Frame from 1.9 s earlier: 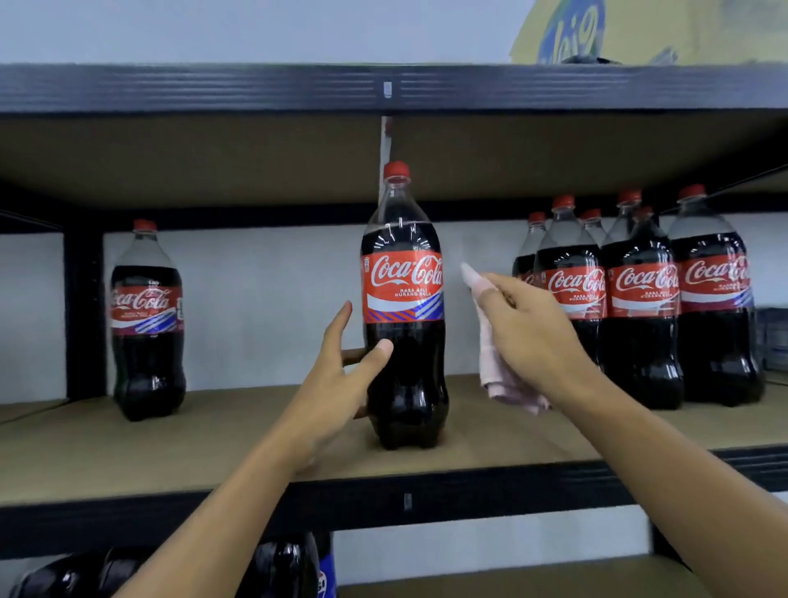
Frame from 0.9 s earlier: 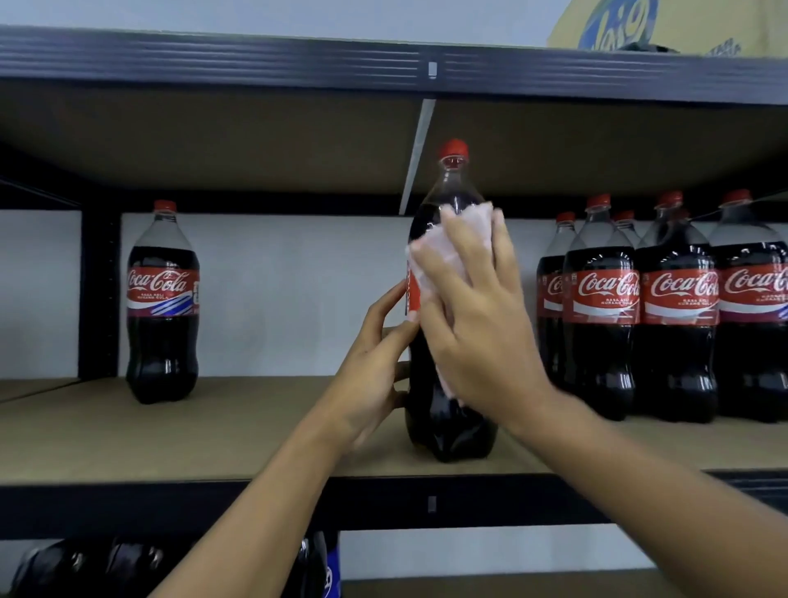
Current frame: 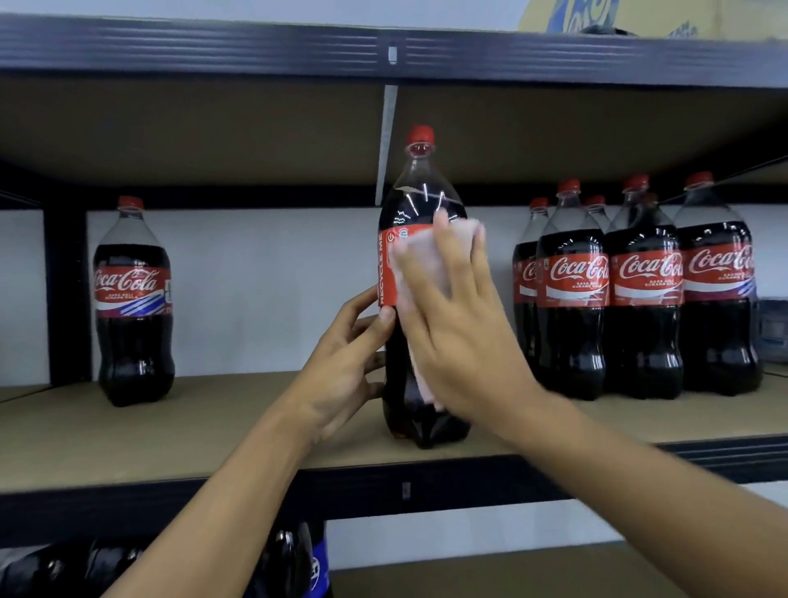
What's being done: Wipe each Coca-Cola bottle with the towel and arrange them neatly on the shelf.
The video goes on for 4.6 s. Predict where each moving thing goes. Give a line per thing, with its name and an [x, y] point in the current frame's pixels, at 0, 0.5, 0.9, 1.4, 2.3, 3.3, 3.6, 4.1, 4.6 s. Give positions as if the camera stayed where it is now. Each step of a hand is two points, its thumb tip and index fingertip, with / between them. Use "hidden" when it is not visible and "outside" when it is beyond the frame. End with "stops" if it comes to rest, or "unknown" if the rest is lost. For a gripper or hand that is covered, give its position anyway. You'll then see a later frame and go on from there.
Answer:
large Coca-Cola bottle: [424, 296] [424, 295] [418, 298] [414, 298] [412, 298] [411, 297] [408, 298] stops
pink towel: [433, 284] [441, 355] [437, 236] [435, 307] [426, 237] [428, 341] [419, 228] [425, 279] [423, 350]
left hand: [393, 311]/[397, 287] [408, 291]/[386, 269] [387, 264]/[370, 251] [394, 273]/[383, 259] [369, 253]/[366, 252] [375, 270]/[371, 248] [394, 263]/[376, 242] [384, 268]/[368, 238] [387, 260]/[373, 247]
right hand: [406, 290]/[398, 237] [427, 333]/[455, 263] [427, 172]/[417, 145] [434, 271]/[450, 212] [428, 182]/[414, 151] [416, 318]/[426, 251] [415, 180]/[400, 151] [415, 250]/[415, 193] [408, 328]/[430, 254]

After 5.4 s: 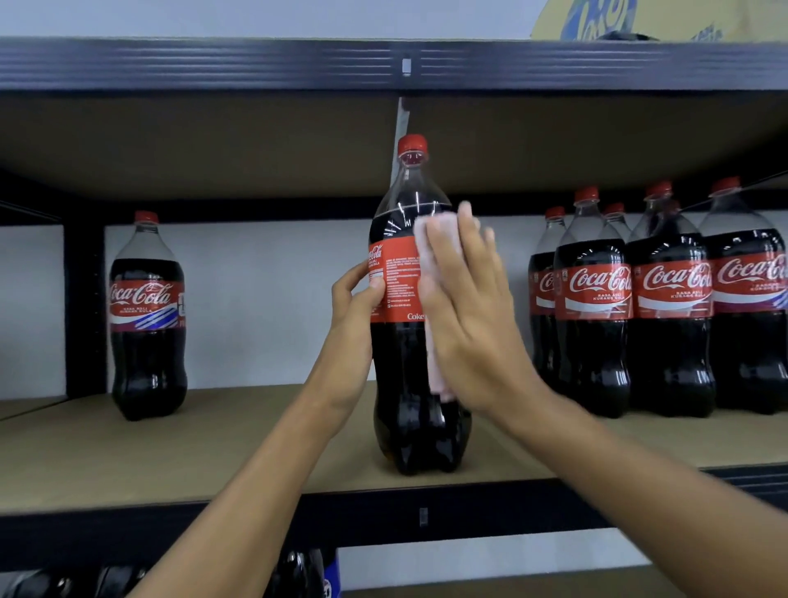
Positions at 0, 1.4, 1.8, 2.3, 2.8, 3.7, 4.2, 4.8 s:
large Coca-Cola bottle: [417, 313] [425, 312] [417, 313] [422, 313] [423, 313] [431, 312] [429, 301] [430, 295]
pink towel: [435, 302] [444, 259] [438, 361] [436, 291] [429, 235] [451, 365] [432, 184] [427, 159]
left hand: [376, 275]/[380, 259] [405, 274]/[389, 262] [397, 266]/[382, 261] [404, 263]/[391, 258] [381, 273]/[383, 267] [399, 255]/[378, 245] [405, 268]/[367, 217] [405, 278]/[368, 221]
right hand: [430, 272]/[427, 213] [441, 221]/[445, 172] [428, 333]/[448, 262] [431, 269]/[429, 210] [431, 193]/[414, 155] [461, 319]/[483, 268] [440, 126]/[423, 64] [419, 64]/[379, 56]

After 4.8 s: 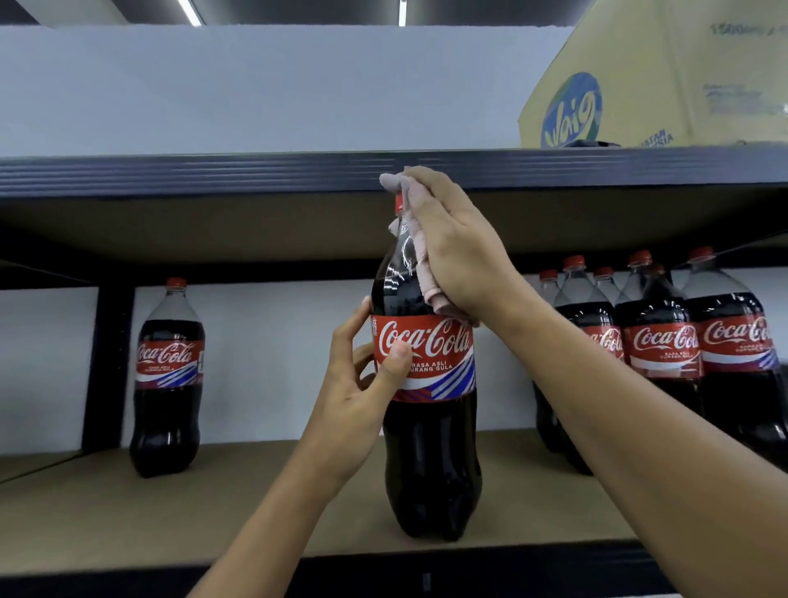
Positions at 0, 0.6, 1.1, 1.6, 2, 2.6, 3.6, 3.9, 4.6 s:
large Coca-Cola bottle: [425, 374] [427, 377] [428, 373] [429, 379] [431, 372] [486, 365] [505, 366] stops
pink towel: [424, 253] [453, 448] [555, 525] [556, 516] stops
left hand: [406, 353]/[374, 299] [413, 338]/[392, 308] [407, 339]/[388, 310] [428, 426]/[383, 346] [430, 410]/[396, 351] [493, 398]/[466, 353] [497, 382]/[465, 348] [384, 351]/[369, 328] [145, 404]/[111, 366]
right hand: [415, 180]/[384, 173] [458, 401]/[473, 354] [505, 459]/[493, 451] [453, 434]/[468, 345] [446, 420]/[460, 348] [501, 404]/[510, 355] [505, 391]/[520, 351] [416, 344]/[424, 315] [163, 411]/[195, 368]

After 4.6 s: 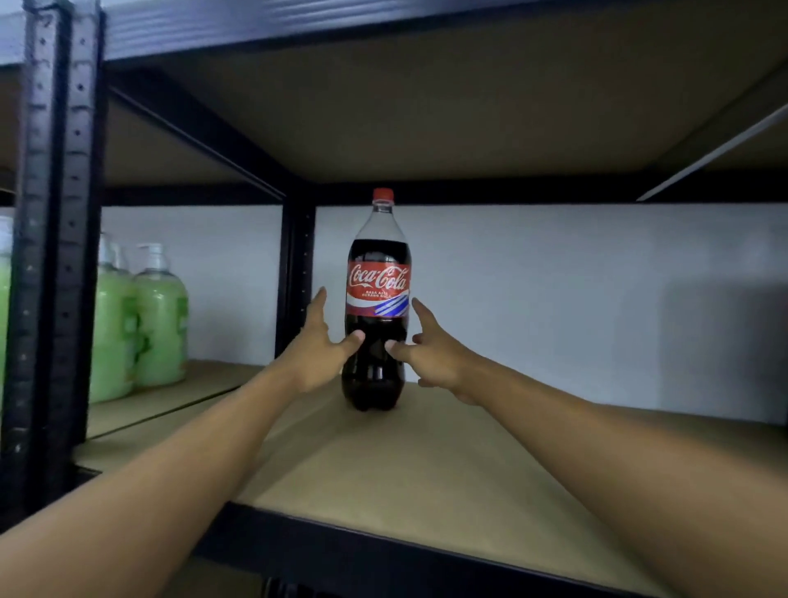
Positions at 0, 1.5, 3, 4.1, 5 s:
large Coca-Cola bottle: [377, 305] [759, 327] outside outside outside
left hand: [367, 333]/[324, 287] outside/[762, 291] outside outside outside
right hand: [388, 343]/[408, 297] outside outside outside outside

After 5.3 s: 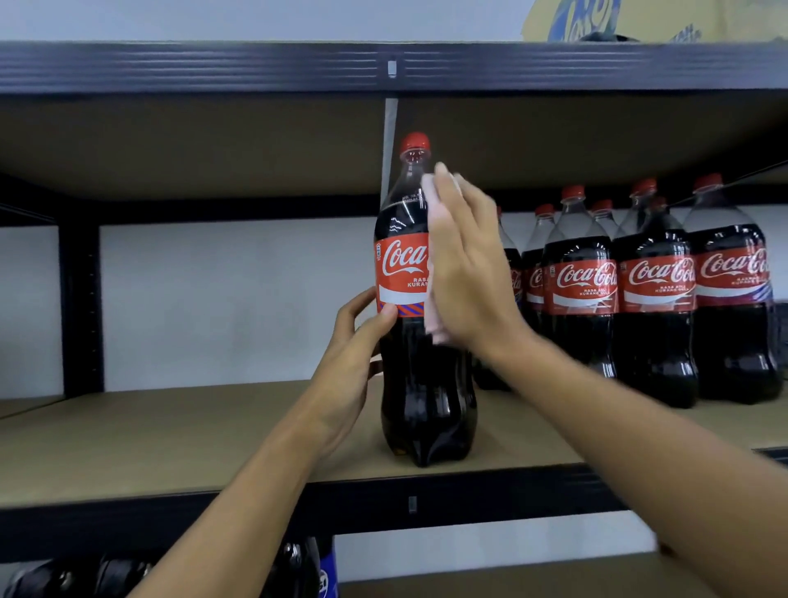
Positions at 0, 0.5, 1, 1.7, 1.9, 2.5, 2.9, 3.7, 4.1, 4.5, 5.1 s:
large Coca-Cola bottle: [422, 307] [421, 306] [417, 308] [415, 307] [416, 306] [409, 307] [402, 307] stops
pink towel: [435, 259] [439, 383] [428, 315] [429, 314] [431, 356] [422, 374] [418, 243] [411, 277] [413, 279] [409, 367] [406, 306]
left hand: [403, 299]/[392, 292] [402, 305]/[383, 291] [407, 298]/[372, 281] [382, 294]/[385, 293] [394, 280]/[378, 285] [380, 296]/[374, 275] [380, 274]/[372, 271] [384, 285]/[365, 269] [381, 290]/[368, 273] [372, 289]/[371, 277] [385, 287]/[365, 286]
right hand: [440, 201]/[436, 167] [439, 356]/[446, 290] [433, 276]/[445, 221] [434, 279]/[438, 224] [429, 312]/[448, 247] [416, 356]/[428, 284] [419, 186]/[414, 156] [415, 234]/[414, 183] [420, 233]/[421, 184] [407, 334]/[428, 265] [409, 269]/[420, 215]

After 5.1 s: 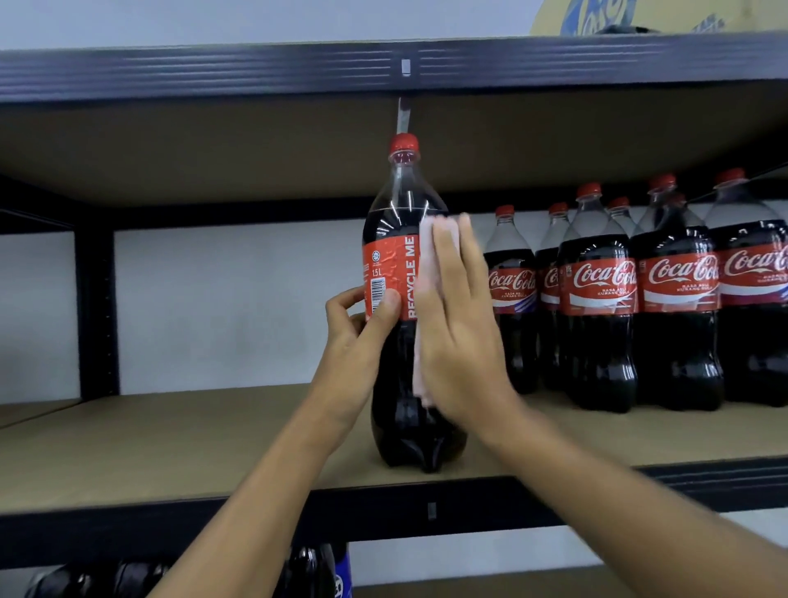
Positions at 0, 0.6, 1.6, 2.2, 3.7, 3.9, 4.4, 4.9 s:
large Coca-Cola bottle: [412, 311] [409, 312] [409, 311] [409, 311] [430, 315] [430, 313] [424, 305] [425, 303]
pink towel: [426, 308] [426, 289] [417, 284] [415, 333] [431, 155] [434, 158] [456, 382] [609, 461]
left hand: [402, 289]/[379, 287] [385, 296]/[371, 279] [387, 285]/[375, 276] [380, 282]/[371, 271] [395, 288]/[375, 233] [399, 286]/[378, 232] [403, 268]/[386, 236] [404, 265]/[388, 231]
right hand: [426, 270]/[436, 215] [424, 249]/[422, 198] [412, 252]/[407, 201] [407, 319]/[412, 254] [410, 45]/[366, 62] [427, 52]/[389, 55] [458, 336]/[484, 269] [540, 396]/[519, 377]

